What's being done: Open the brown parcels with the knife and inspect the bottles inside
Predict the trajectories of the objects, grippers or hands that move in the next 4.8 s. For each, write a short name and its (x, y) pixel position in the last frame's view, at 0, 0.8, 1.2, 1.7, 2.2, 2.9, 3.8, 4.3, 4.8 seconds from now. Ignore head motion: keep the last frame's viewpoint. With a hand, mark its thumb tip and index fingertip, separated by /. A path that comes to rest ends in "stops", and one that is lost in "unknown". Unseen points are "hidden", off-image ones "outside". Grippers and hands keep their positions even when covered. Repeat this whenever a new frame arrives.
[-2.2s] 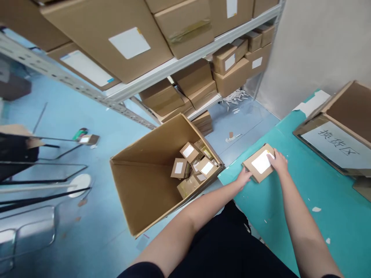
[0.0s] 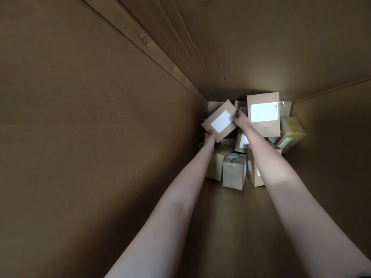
thick brown parcel with white label: (221, 121) (215, 128) (230, 148) (271, 237) outside outside (343, 260) outside outside
left hand: (216, 130)/(211, 130) (208, 137)/(202, 135) (222, 180)/(210, 165) unknown
right hand: (233, 117)/(237, 109) (231, 126)/(235, 117) (267, 153)/(269, 137) outside unknown

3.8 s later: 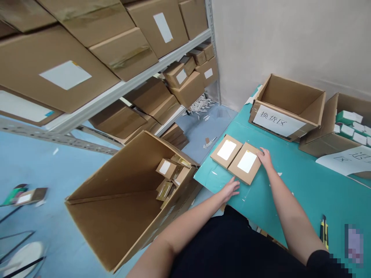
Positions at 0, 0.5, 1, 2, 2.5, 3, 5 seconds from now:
brown taped parcel with white label: (166, 168) (166, 168) (166, 168) (166, 168) (166, 168) (166, 168) (123, 209)
left hand: (241, 182)/(237, 175) (194, 200)/(197, 194) (122, 236)/(126, 242) (136, 212)/(139, 211) (152, 202)/(152, 202) (156, 188)/(155, 189) (99, 221)/(111, 220)
right hand: (257, 150)/(258, 148) (236, 176)/(238, 168) (161, 200)/(164, 194) (167, 181)/(167, 181) (171, 180)/(172, 180) (174, 171)/(177, 170) (141, 197)/(150, 187)

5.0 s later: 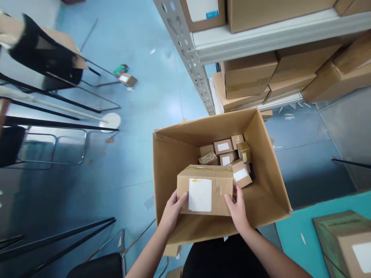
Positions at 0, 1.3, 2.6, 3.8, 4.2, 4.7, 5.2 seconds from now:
brown taped parcel with white label: (205, 192) outside outside outside stops
left hand: (187, 192)/(187, 187) outside outside outside outside outside outside
right hand: (226, 194)/(232, 182) outside outside outside outside outside outside

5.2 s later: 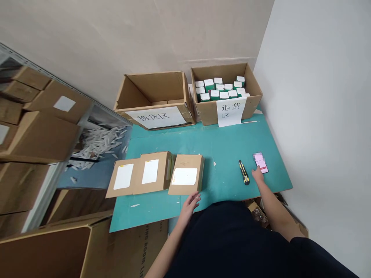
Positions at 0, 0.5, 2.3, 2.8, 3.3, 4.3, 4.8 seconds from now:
brown taped parcel with white label: (187, 175) (187, 175) (211, 172) (209, 163) (210, 163) (209, 165) (210, 160)
left hand: (198, 196)/(199, 192) (195, 196)/(196, 195) (195, 174)/(193, 169) (190, 165)/(193, 163) (193, 159)/(194, 158) (187, 167)/(190, 164) (192, 156)/(193, 155)
right hand: (253, 170)/(259, 166) (242, 170)/(242, 164) (227, 169)/(227, 166) unknown

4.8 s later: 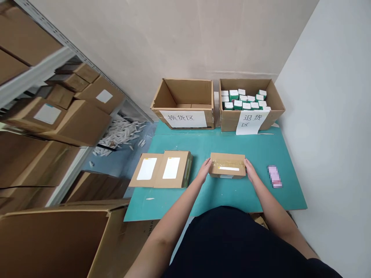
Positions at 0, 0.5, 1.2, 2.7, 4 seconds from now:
brown taped parcel with white label: (228, 165) (228, 182) (226, 177) hidden (242, 179)
left hand: (212, 159)/(211, 158) (208, 179)/(210, 177) (206, 172)/(208, 171) (205, 177)/(205, 173) (208, 176)/(208, 174)
right hand: (244, 159)/(242, 158) (246, 179)/(245, 175) (246, 171)/(244, 167) unknown

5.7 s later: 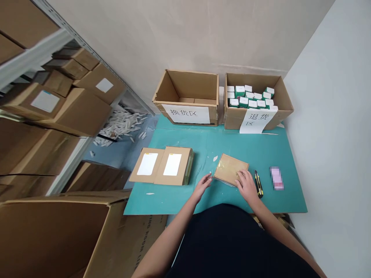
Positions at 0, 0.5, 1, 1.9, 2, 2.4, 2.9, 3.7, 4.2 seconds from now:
brown taped parcel with white label: (231, 171) (246, 178) (227, 177) stops
yellow and black utility knife: (259, 184) (259, 184) (259, 184) (266, 184) (267, 185) (249, 189) (189, 200) (175, 194) hidden
right hand: (237, 180)/(235, 173) (266, 174)/(263, 170) (245, 175)/(243, 170) (255, 183)/(257, 183) (255, 183)/(257, 183) (248, 178)/(246, 171) (233, 178)/(223, 174) (232, 175)/(221, 173) unknown

